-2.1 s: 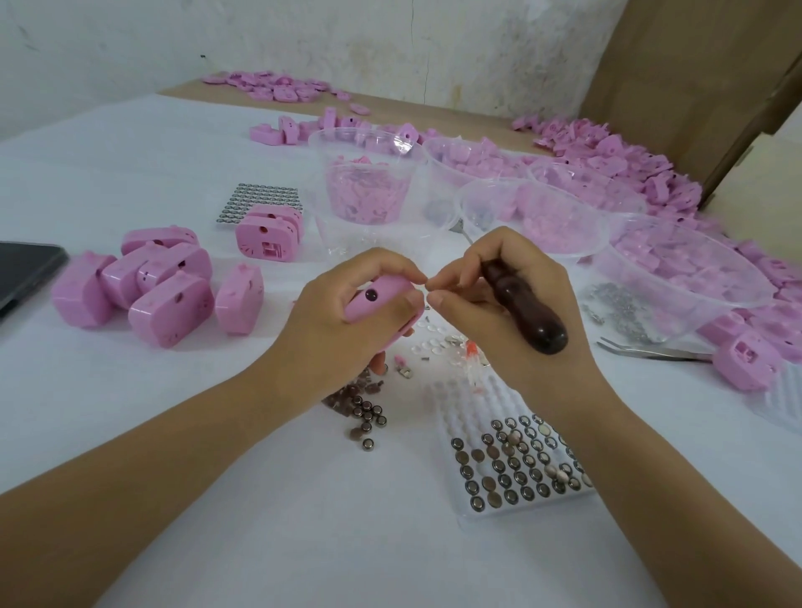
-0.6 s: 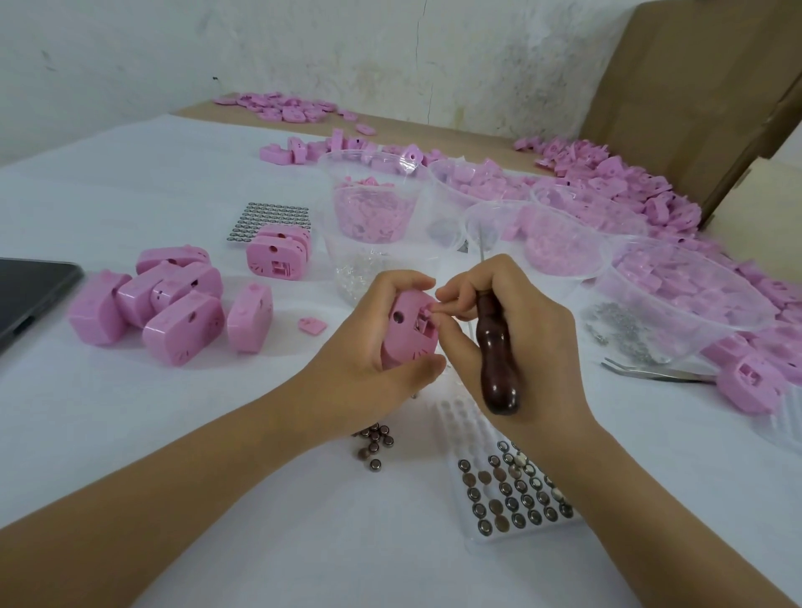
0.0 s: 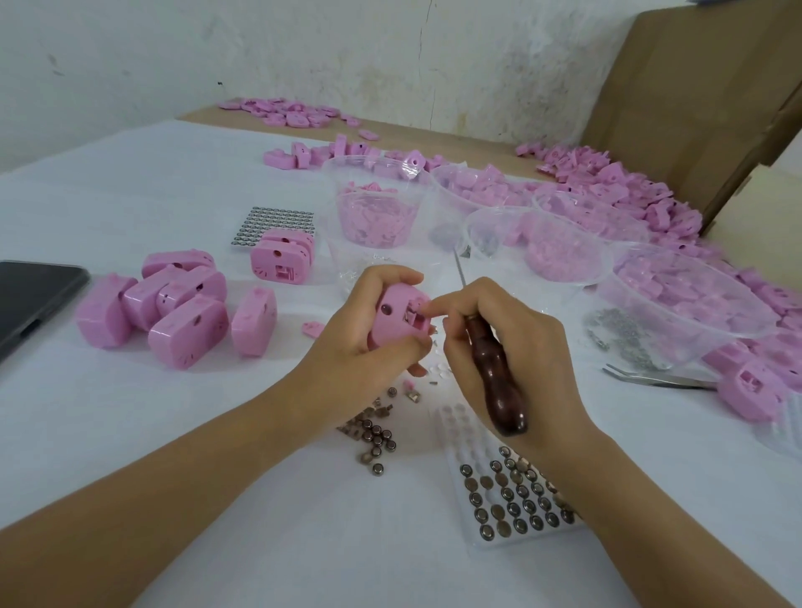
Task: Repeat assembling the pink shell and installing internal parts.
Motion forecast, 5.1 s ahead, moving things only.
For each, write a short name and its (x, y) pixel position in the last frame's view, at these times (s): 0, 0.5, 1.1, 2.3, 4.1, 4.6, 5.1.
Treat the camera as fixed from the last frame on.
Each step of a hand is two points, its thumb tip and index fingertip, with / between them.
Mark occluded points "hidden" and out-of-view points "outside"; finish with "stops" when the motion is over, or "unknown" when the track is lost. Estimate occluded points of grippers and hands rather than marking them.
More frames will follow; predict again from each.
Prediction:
pink toy projector shell: (400, 316) (381, 307) (369, 297) (383, 307) (398, 318) (355, 288) (359, 290)
awl with dark wooden handle: (493, 366) (487, 367) (431, 405) (494, 391) hidden (478, 433) (491, 398)
silver button battery: hidden hidden hidden hidden (406, 461) (406, 461) (414, 401)
left hand: (427, 340)/(434, 281) (404, 302)/(416, 269) (377, 282)/(391, 258) (370, 334)/(396, 264) (407, 344)/(421, 278) (359, 316)/(359, 243) (365, 326)/(365, 247)
right hand: (449, 341)/(443, 329) (434, 367)/(440, 356) (388, 385)/(396, 377) (427, 341)/(448, 357) unknown

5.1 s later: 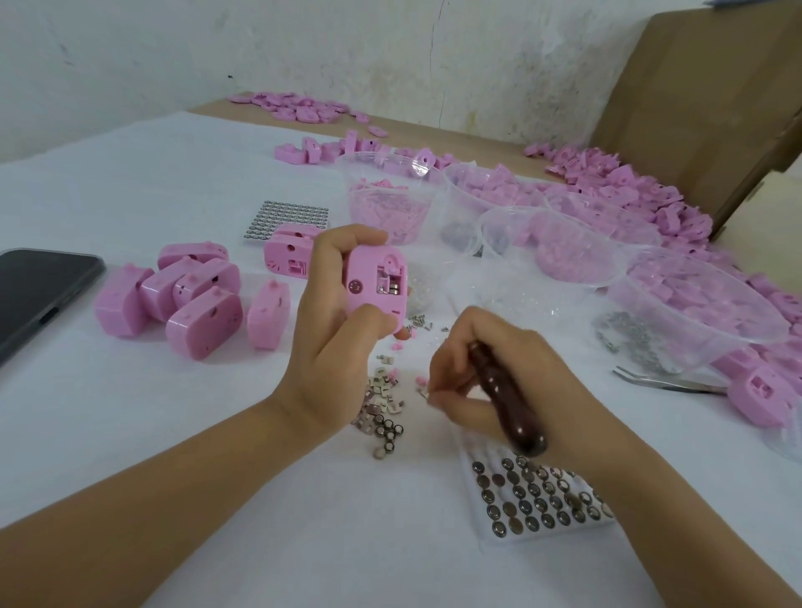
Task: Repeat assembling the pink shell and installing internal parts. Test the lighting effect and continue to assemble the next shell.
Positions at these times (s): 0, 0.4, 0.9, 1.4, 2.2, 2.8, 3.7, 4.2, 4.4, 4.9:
pink toy projector shell: (377, 286) (415, 311) (426, 322) (413, 316) (425, 365) (420, 383) (550, 164) (524, 176) (520, 179) (527, 162)
awl with dark wooden handle: (506, 396) (556, 334) (494, 370) (507, 375) (558, 371) (519, 400) hidden hidden hidden hidden
silver button battery: (430, 397) (456, 316) (442, 320) hidden hidden hidden hidden hidden hidden hidden
left hand: (382, 322)/(385, 243) (414, 348)/(439, 270) (428, 366)/(448, 284) (432, 311)/(435, 276) (450, 361)/(452, 297) (419, 346)/(445, 329) unknown
right hand: (425, 399)/(453, 372) (451, 328)/(507, 295) (457, 334)/(455, 299) (473, 313)/(458, 286) (451, 353)/(500, 334) (446, 383)/(473, 359) (619, 217)/(684, 128) (649, 227)/(670, 117) (638, 233)/(660, 125) (660, 192)/(621, 100)

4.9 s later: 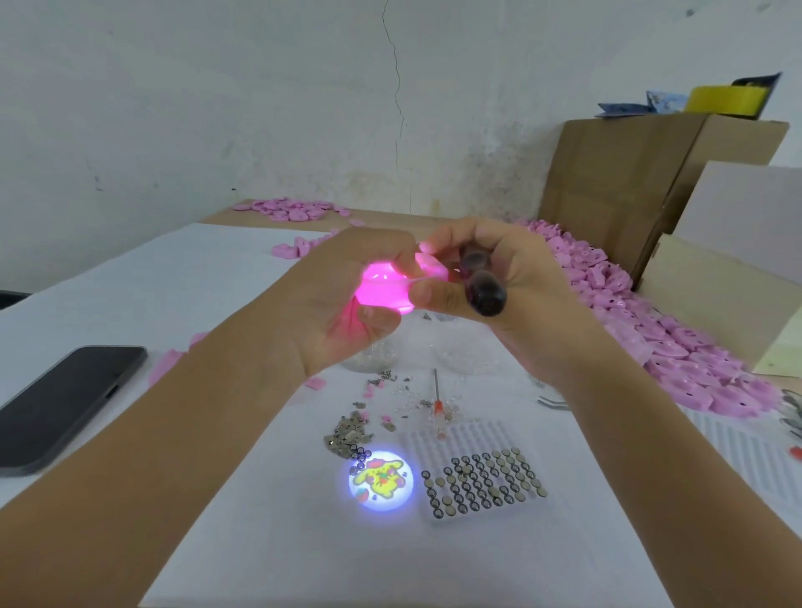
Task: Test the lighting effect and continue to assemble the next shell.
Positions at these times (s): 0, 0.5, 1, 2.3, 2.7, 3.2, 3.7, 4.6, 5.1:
pink toy projector shell: (393, 285) (408, 310) (363, 321) (319, 304) (338, 289) (381, 321) (397, 322) (392, 325) (377, 318)
awl with dark wooden handle: (481, 282) (484, 291) (451, 371) (402, 405) stops
small pink battery cover: (316, 384) (316, 384) (316, 384) (316, 384) (334, 377) (412, 316) (409, 327) (408, 332) hidden
left hand: (393, 255)/(408, 260) (411, 271)/(422, 283) (368, 296)/(375, 293) (310, 276)/(329, 281) (335, 271)/(350, 253) (375, 313)/(376, 301) (404, 343)/(399, 308) (411, 331)/(404, 302) (403, 323)/(390, 296)
right hand: (422, 302)/(423, 260) (419, 294)/(425, 297) (463, 369)/(447, 357) (330, 373)/(308, 372) (331, 375)/(317, 371) (416, 310)/(414, 299) (414, 322)/(418, 318) (417, 322)/(419, 315) (425, 382)/(423, 390)

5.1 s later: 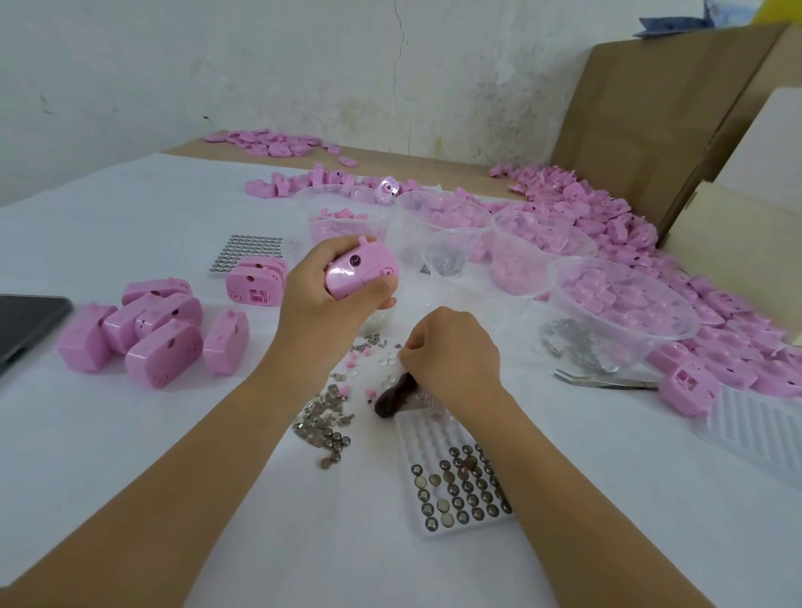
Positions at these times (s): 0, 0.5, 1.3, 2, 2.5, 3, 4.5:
pink toy projector shell: (361, 270) (366, 271) (366, 273) (367, 277) (384, 287) (391, 298) (378, 283)
tiny metal screw: hidden hidden hidden (419, 304) (407, 302) (411, 309) (414, 279)
left hand: (395, 277)/(378, 241) (397, 276)/(384, 241) (398, 272)/(383, 239) (395, 279)/(381, 242) (410, 292)/(399, 245) (415, 307)/(410, 257) (407, 282)/(393, 251)
right hand: (420, 350)/(417, 359) (404, 340)/(407, 345) (402, 338)/(415, 355) (418, 302)/(418, 297) (406, 299)/(431, 251) (406, 309)/(431, 261) (423, 291)/(407, 278)

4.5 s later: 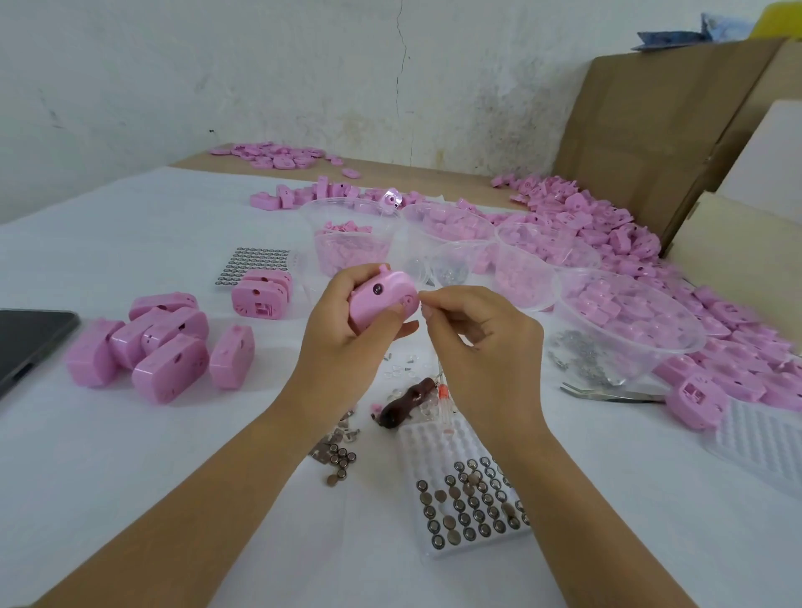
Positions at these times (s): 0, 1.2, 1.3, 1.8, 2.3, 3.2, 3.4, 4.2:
pink toy projector shell: (383, 298) (392, 299) (392, 299) (390, 309) (361, 298) (339, 291) stops
clear and orange screwdriver: (444, 391) (444, 391) (444, 391) (444, 391) (444, 391) (476, 276) (472, 279) (468, 282)
left hand: (412, 297)/(398, 266) (419, 307)/(409, 265) (410, 310)/(411, 267) (430, 322)/(414, 279) (409, 302)/(367, 272) (371, 285)/(355, 258) (373, 287)/(357, 258) (373, 290)/(363, 262)
right hand: (429, 306)/(412, 293) (419, 317)/(425, 307) (417, 319)/(427, 310) (425, 335)/(423, 315) (441, 411)/(480, 406) (508, 275)/(491, 275) stops

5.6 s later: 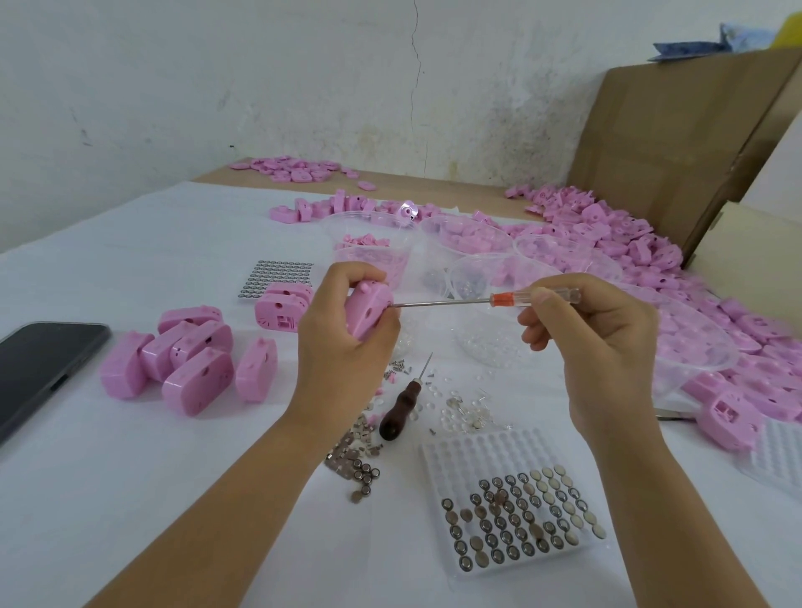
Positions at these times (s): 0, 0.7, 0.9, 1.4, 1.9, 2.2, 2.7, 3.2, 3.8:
right hand: (540, 294)/(518, 295) (542, 293)/(521, 294) (540, 294)/(518, 295) (544, 291)/(522, 292) (542, 294)/(521, 295) (531, 295)/(512, 286) (476, 315)/(478, 302) (484, 314)/(487, 304) (483, 315)/(488, 305)

